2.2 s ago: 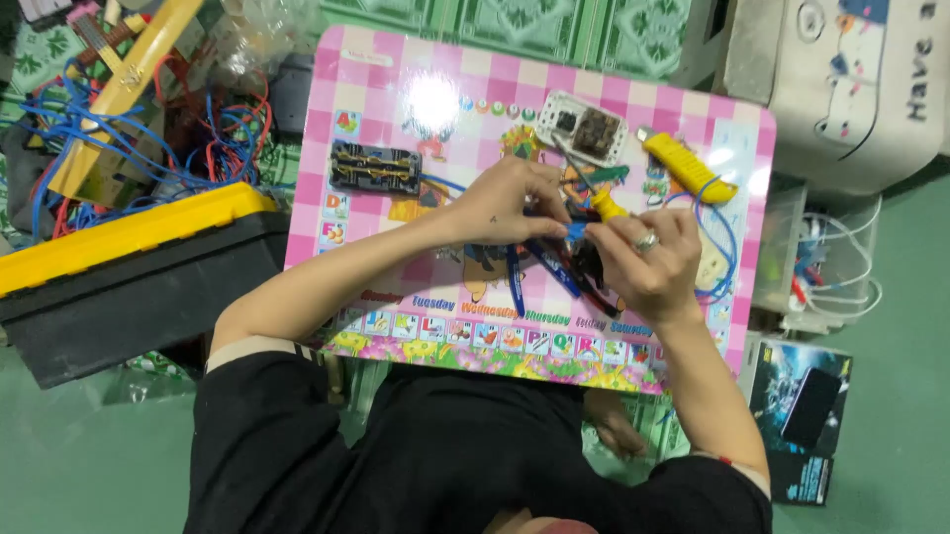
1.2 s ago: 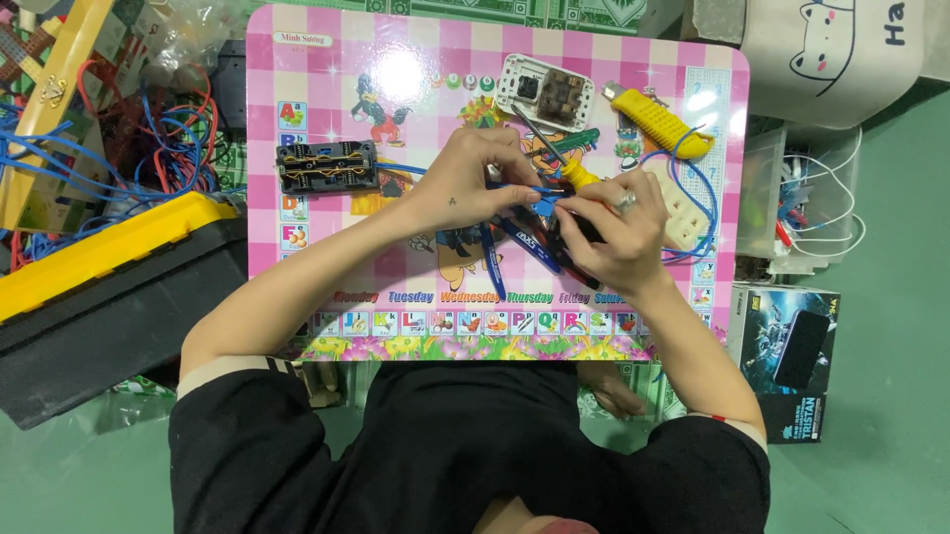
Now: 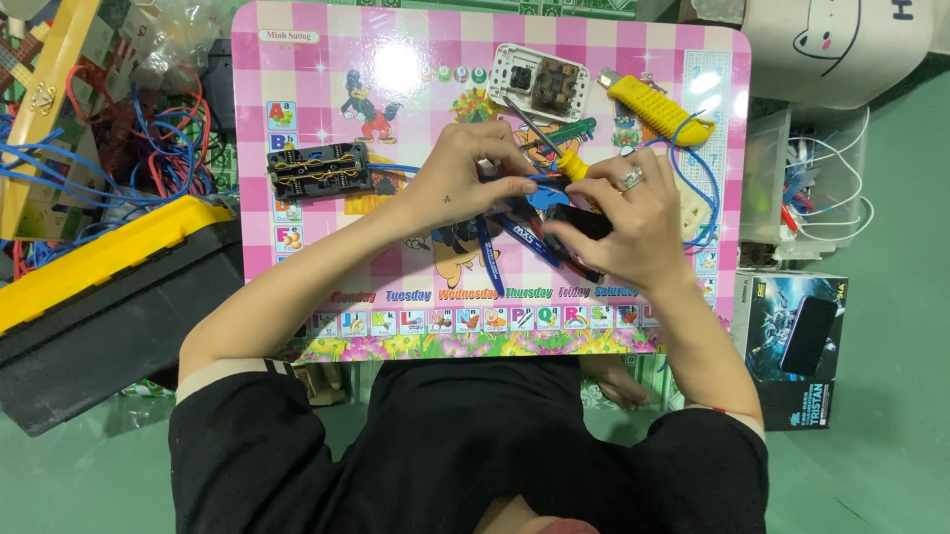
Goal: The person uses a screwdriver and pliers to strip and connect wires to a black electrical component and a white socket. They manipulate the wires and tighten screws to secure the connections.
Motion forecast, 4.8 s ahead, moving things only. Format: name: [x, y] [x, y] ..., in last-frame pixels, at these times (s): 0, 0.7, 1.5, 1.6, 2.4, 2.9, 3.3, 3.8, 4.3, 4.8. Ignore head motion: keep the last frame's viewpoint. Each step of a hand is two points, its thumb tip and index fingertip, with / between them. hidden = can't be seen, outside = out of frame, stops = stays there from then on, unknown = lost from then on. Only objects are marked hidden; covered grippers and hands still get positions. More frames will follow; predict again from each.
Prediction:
small black electrical component: [580, 223] [593, 216] [587, 212] [587, 212] [579, 208] [571, 204] [566, 204] [564, 210] stops
left hand: [536, 185]/[533, 175] [537, 206]/[539, 201] [532, 199]/[533, 192] [533, 201]/[534, 194] [533, 201]/[534, 194] [537, 192]/[545, 180] [539, 195]/[556, 172] [535, 211]/[551, 184] [541, 227]/[563, 192] [535, 208]/[551, 184]
right hand: [544, 213]/[571, 188] [603, 213]/[583, 195] [593, 210]/[580, 189] [593, 207]/[579, 187] [587, 206]/[574, 186] [580, 203]/[575, 181] [579, 203]/[575, 185] [570, 207]/[567, 187] stops

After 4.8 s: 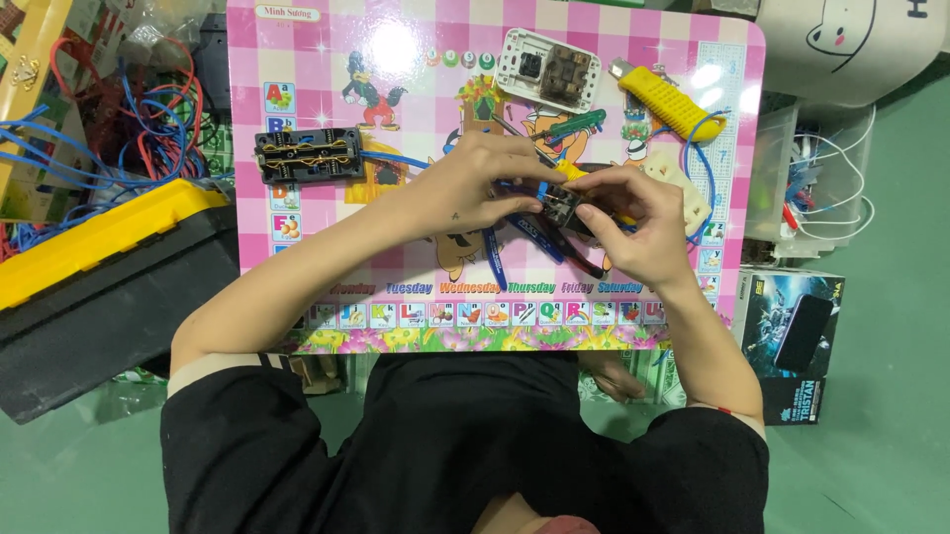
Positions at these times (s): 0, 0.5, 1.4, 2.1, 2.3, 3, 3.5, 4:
yellow and red screwdriver: [566, 169] [566, 169] [591, 179] [650, 241] [627, 239] [573, 252] [563, 267] [582, 244]
left hand: [544, 203]/[562, 178] [539, 218]/[558, 185] [531, 209]/[556, 186] [528, 205]/[545, 173] [528, 206]/[547, 176] [527, 207]/[548, 174] [526, 208]/[546, 173] [518, 208]/[572, 162]
right hand: [574, 204]/[574, 185] [573, 208]/[573, 187] [607, 200]/[622, 180] [690, 251]/[733, 218] [661, 244]/[698, 221] [634, 303]/[653, 309] [658, 296]/[624, 272] [684, 277]/[653, 244]

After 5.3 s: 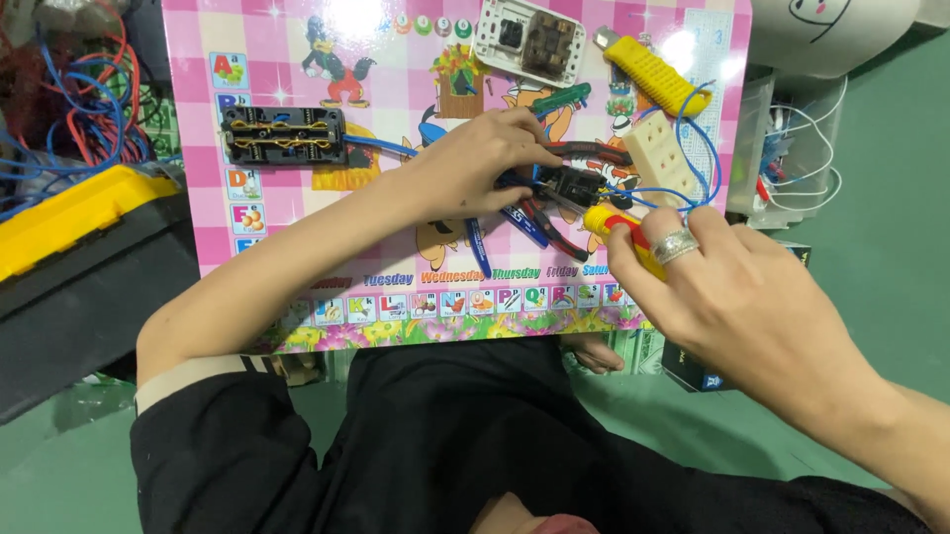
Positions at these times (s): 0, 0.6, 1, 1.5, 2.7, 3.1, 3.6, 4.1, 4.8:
small black electrical component: [573, 184] [585, 179] [577, 181] [563, 178] [564, 140] [565, 142] [565, 144] [570, 147] [563, 152]
yellow and red screwdriver: [615, 227] [648, 184] [630, 207] [600, 190] [586, 175] [587, 179] [585, 179] [587, 181] [577, 198]
blue twin wire lead: [386, 145] [398, 145] [403, 140] [399, 140] [366, 118] [366, 117] [354, 112] [364, 113] [369, 122]
left hand: [517, 193]/[554, 161] [540, 197]/[577, 144] [542, 183]/[563, 153] [545, 181]/[564, 150] [526, 137]/[532, 119] [523, 136]/[528, 129] [516, 120]/[524, 122] [521, 132]/[525, 126] [522, 142]/[523, 136]
right hand: [680, 256]/[628, 214] [716, 189]/[683, 162] [620, 237]/[641, 185] [580, 205]/[605, 152] [563, 162]/[584, 121] [565, 166]/[587, 124] [570, 165]/[588, 125] [576, 161]/[591, 129] [553, 175]/[581, 137]

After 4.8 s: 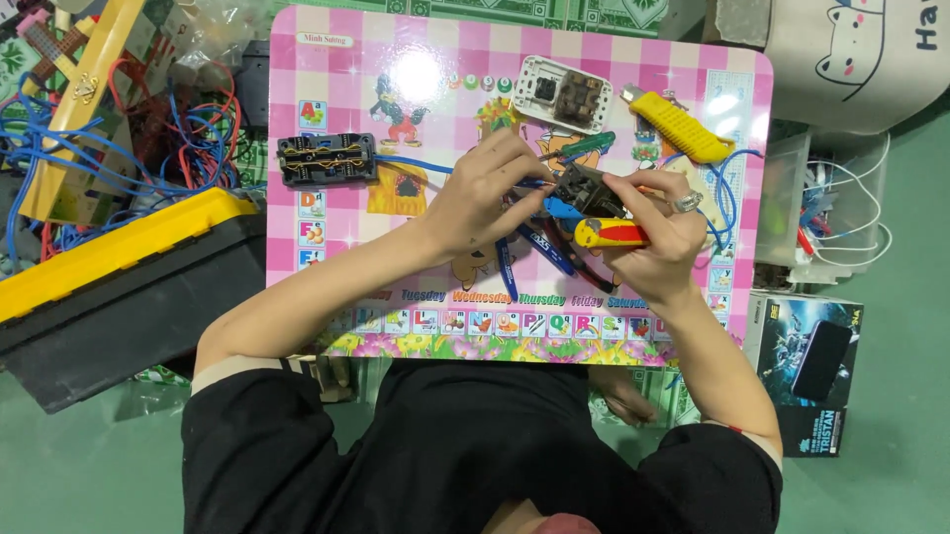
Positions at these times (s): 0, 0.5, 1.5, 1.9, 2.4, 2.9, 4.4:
small black electrical component: [588, 191] [587, 191] [588, 192] [584, 195] [571, 203] [561, 201] [569, 182]
yellow and red screwdriver: [600, 233] [595, 236] [575, 243] [584, 243] [577, 246] [572, 236] [630, 254]
blue twin wire lead: [419, 163] [418, 165] [414, 176] [413, 174] [408, 176] [403, 179] [401, 180]
left hand: [550, 182]/[551, 177] [548, 186]/[549, 181] [542, 192]/[545, 183] [539, 191]/[549, 185] [540, 198]/[563, 159] [535, 198]/[566, 175] [524, 195]/[561, 162]
right hand: [578, 212]/[604, 179] [582, 208]/[599, 177] [580, 208]/[589, 178] [575, 215]/[590, 182] [572, 215]/[579, 188] [565, 211]/[572, 182] [593, 271]/[646, 233]

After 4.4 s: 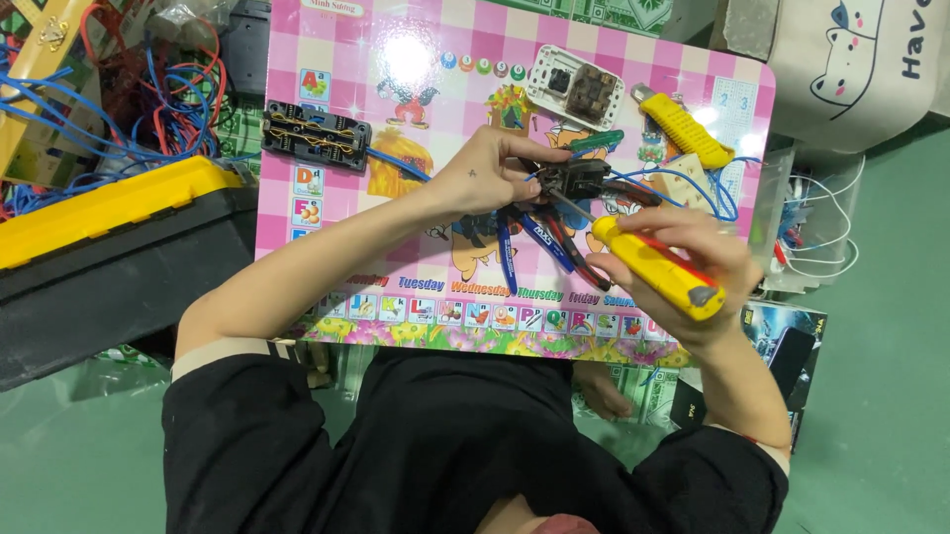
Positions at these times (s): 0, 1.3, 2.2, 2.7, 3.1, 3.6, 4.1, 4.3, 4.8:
yellow and red screwdriver: [638, 254] [614, 211] [612, 197] [613, 187] [624, 182] [616, 194] [608, 197] [610, 200] [611, 206]
right hand: [599, 269]/[658, 233] [667, 223]/[681, 207] [634, 214]/[662, 126] [636, 193]/[682, 111] [650, 195]/[694, 87] [665, 202]/[681, 146] [655, 194]/[689, 190] [618, 204]/[696, 215] [625, 207]/[690, 221]

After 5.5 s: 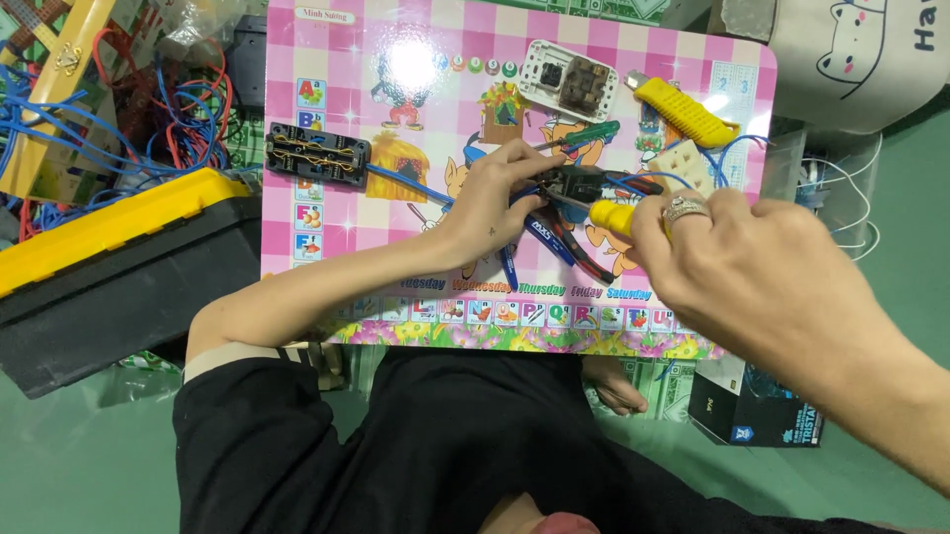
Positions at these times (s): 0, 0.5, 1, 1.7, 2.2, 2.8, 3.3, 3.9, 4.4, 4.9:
small black electrical component: [573, 185] [575, 188] [570, 185] [562, 195] [575, 199] [598, 191] [584, 195] [576, 185] [577, 187] [570, 192]
yellow and red screwdriver: [612, 217] [615, 225] [618, 248] [746, 161] [585, 233] [608, 245] [584, 248] [584, 238] [582, 236] [566, 246]
black socket base with brass strips: [318, 156] [318, 156] [318, 156] [318, 156] [315, 168] [347, 185] [329, 222] [320, 232] stops
blue twin wire lead: [414, 185] [415, 181] [412, 180] [398, 181] [409, 192] [415, 196] [406, 202] [397, 203] [400, 213] [401, 212]
cream socket with blue wires: [681, 169] [681, 169] [681, 169] [681, 169] [670, 163] [664, 148] [672, 156] [672, 169] stops
left hand: [531, 199]/[564, 161] [536, 203]/[560, 165] [531, 194]/[548, 162] [533, 203]/[547, 170] [561, 217]/[558, 176] [536, 209]/[543, 212] [523, 181]/[524, 177] [532, 169]/[544, 161] [526, 175]/[539, 171] [530, 181]/[538, 178]
right hand: [696, 225]/[670, 184] [671, 217]/[680, 198] [645, 272]/[679, 237] [767, 218]/[780, 165] [590, 218]/[602, 212] [603, 208]/[631, 215] [594, 215]/[609, 219] [588, 206]/[597, 212] [581, 205]/[593, 212] [576, 207]/[590, 218]

